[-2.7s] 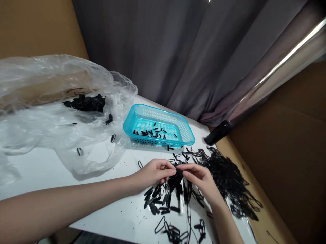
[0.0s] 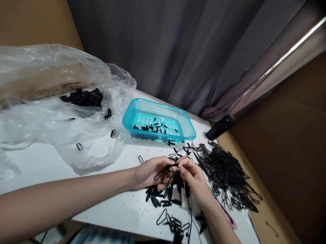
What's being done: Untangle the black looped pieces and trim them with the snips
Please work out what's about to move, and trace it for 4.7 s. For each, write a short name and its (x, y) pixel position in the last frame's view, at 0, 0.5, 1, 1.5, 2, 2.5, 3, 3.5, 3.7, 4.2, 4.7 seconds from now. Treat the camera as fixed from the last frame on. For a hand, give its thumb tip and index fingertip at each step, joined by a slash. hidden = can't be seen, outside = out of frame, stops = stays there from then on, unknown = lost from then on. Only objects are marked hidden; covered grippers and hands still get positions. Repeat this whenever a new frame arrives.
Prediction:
tangled bunch of black looped pieces: (169, 171) (173, 178) (169, 175) (168, 173) (168, 179) (172, 176) (172, 169) (167, 164) (168, 164) (167, 171) (166, 176)
left hand: (178, 163)/(173, 172) (183, 173)/(172, 181) (175, 168)/(160, 175) (174, 161)/(163, 169) (175, 174)/(168, 180) (170, 175)/(161, 175) (179, 169)/(175, 168) (177, 167)/(169, 164) (178, 168)/(173, 161) (176, 172)/(178, 174) (175, 178)/(175, 181)
right hand: (179, 167)/(178, 171) (178, 167)/(181, 181) (180, 169)/(181, 182) (175, 167)/(173, 183) (175, 168)/(175, 182) (181, 164)/(179, 180) (182, 162)/(183, 178) (176, 167)/(177, 185) (177, 166)/(179, 189) (177, 165)/(180, 194) (173, 176)/(183, 203)

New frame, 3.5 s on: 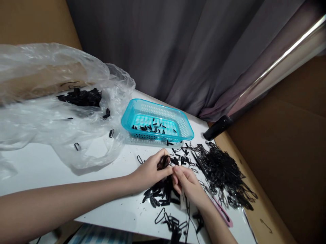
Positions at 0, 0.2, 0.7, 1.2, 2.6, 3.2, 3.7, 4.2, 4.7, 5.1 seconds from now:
tangled bunch of black looped pieces: (165, 163) (167, 163) (166, 171) (164, 176) (164, 179) (164, 176) (166, 180) (168, 184) (160, 169) (159, 166)
left hand: (175, 167)/(167, 164) (177, 168)/(172, 161) (174, 172)/(177, 173) (174, 178)/(174, 180) (173, 179)/(175, 183) (170, 174)/(169, 182) (170, 176)/(169, 187) (170, 177)/(169, 187) (168, 169)/(166, 175) (165, 153)/(159, 162)
right hand: (174, 166)/(176, 184) (175, 166)/(177, 188) (175, 165)/(178, 193) (172, 176)/(181, 202) (172, 180)/(181, 208) (171, 175)/(175, 193) (172, 180)/(180, 195) (173, 195)/(185, 205) (180, 185)/(188, 202) (180, 166)/(182, 177)

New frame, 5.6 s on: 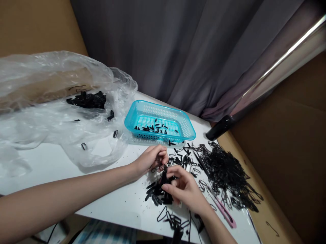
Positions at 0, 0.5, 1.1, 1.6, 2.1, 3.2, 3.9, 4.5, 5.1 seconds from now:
tangled bunch of black looped pieces: (162, 171) (174, 169) (176, 168) (176, 164) (176, 163) (177, 166) (175, 166) (176, 173) (174, 170)
left hand: (168, 147)/(160, 156) (176, 163)/(173, 165) (178, 163)/(175, 165) (177, 157)/(174, 160) (178, 164)/(175, 158) (181, 162)/(173, 160) (179, 175)/(175, 164) (181, 179)/(172, 167) (179, 181)/(171, 168)
right hand: (163, 186)/(165, 176) (179, 168)/(178, 167) (179, 170)/(180, 167) (180, 168)/(179, 166) (181, 167)/(181, 165) (181, 169)/(179, 169) (180, 169)/(184, 179) (201, 155)/(203, 167) (176, 173)/(180, 183)

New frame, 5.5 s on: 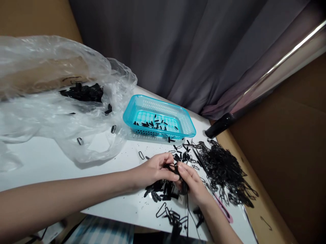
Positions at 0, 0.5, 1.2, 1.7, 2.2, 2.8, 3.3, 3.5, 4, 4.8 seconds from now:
left hand: (182, 179)/(168, 166) (180, 173)/(166, 162) (173, 168)/(169, 164) (174, 169)/(168, 166) (176, 167)/(168, 163) (173, 165)/(167, 160) (174, 167)/(167, 161) stops
right hand: (178, 167)/(179, 180) (183, 161)/(182, 160) (177, 169)/(172, 166) (180, 167)/(179, 172) (185, 163)/(186, 165) (178, 168)/(175, 162) (178, 168)/(173, 166) (179, 167)/(174, 170) (181, 166)/(175, 160) (189, 158)/(186, 158)

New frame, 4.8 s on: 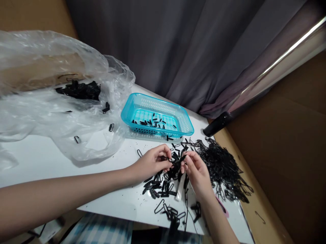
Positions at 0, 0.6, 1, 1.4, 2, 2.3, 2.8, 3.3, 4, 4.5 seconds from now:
tangled bunch of black looped pieces: (177, 162) (184, 160) (176, 163) (178, 163) (176, 167) (174, 168) (172, 179) (172, 179) (174, 163) (170, 155)
left hand: (172, 165)/(171, 160) (168, 150)/(171, 152) (176, 169)/(174, 162) (177, 165)/(175, 166) (175, 166)/(170, 173) (175, 168)/(167, 175) (175, 176)/(167, 182) (172, 175)/(166, 179) (172, 169)/(166, 173) (170, 158)/(169, 163)
right hand: (187, 156)/(184, 156) (188, 156)/(186, 156) (179, 162)/(178, 160) (181, 163)/(179, 163) (177, 172)/(181, 169) (174, 175)/(176, 181) (174, 184)/(178, 189) (176, 183)/(180, 189) (177, 162)/(174, 167) (178, 161)/(167, 150)

